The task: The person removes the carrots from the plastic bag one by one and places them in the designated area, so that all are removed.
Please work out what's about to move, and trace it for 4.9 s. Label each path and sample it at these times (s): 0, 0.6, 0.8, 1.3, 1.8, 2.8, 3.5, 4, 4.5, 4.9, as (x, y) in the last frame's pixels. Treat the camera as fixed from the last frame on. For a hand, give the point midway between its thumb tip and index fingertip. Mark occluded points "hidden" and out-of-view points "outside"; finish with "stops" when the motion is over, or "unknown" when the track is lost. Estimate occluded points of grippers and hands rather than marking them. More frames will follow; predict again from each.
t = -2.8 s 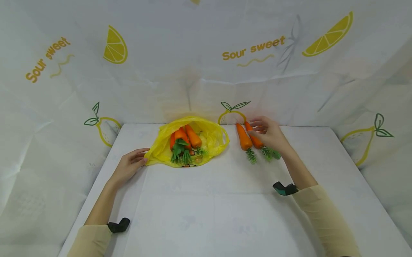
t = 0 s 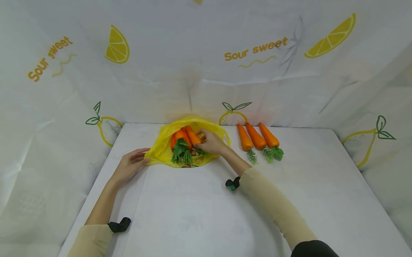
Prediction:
orange carrot with feathery leaves: (194, 138) (196, 137) (199, 136) (208, 135) (216, 132) (255, 124) (280, 130) (282, 134) stops
right hand: (199, 141) (203, 140) (206, 139) (215, 138) (226, 135) (265, 126) (290, 131) (293, 135) (293, 138) (292, 140)

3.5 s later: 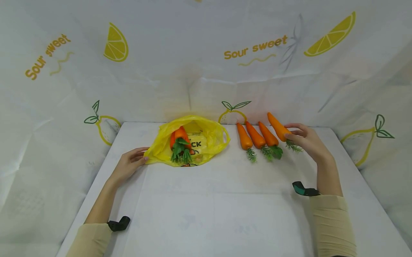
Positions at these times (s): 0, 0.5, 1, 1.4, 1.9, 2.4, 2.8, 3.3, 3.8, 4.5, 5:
right hand: (290, 130) (292, 134) (292, 137) (291, 139) (292, 139) (293, 138) (290, 132) (274, 125) (254, 122) (221, 123) (200, 131)

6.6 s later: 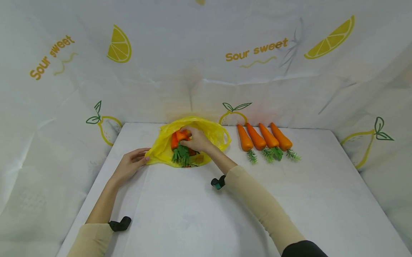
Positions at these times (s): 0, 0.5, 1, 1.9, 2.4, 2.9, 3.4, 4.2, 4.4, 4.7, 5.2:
orange carrot with broad leaves: (182, 136) (183, 135) (185, 136) (188, 140) (190, 140) (196, 144) (197, 143) (203, 140) (202, 140) (203, 140) (212, 138)
right hand: (184, 138) (188, 138) (193, 139) (202, 139) (205, 140) (216, 148) (214, 149) (206, 147) (206, 146) (211, 144) (221, 142)

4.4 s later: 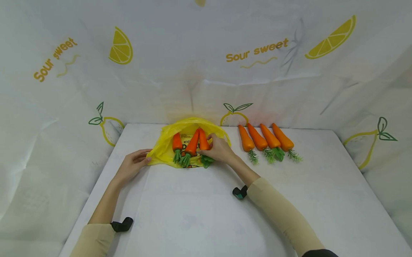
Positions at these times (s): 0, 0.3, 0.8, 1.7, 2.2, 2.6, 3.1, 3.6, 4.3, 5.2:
orange carrot with broad leaves: (203, 141) (204, 140) (213, 139) (244, 146) (242, 157) (240, 162) (236, 163) (231, 163) stops
right hand: (207, 147) (212, 145) (221, 143) (254, 152) (251, 162) (247, 167) (244, 170) (241, 168) (243, 163) (219, 148)

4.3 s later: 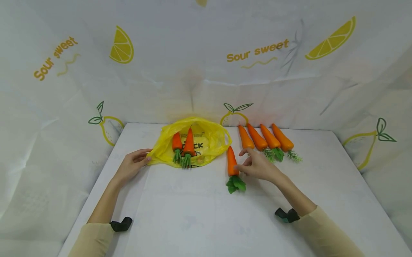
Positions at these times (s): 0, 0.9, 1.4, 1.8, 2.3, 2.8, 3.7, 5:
right hand: (243, 163) (219, 148) (207, 145) (198, 144) (194, 145) (190, 146) (192, 150) (194, 149)

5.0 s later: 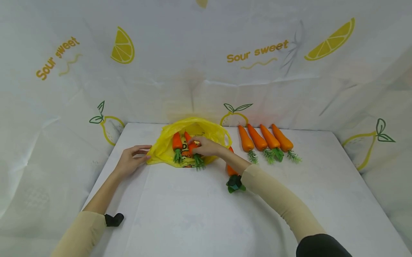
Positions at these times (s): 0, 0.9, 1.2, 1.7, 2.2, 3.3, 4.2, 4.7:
red-orange carrot with green stalks: (192, 144) (201, 141) (210, 141) (241, 138) (263, 147) (272, 172) (266, 175) (264, 168)
right hand: (194, 149) (206, 145) (216, 146) (248, 144) (271, 153) (281, 178) (272, 182) (270, 175)

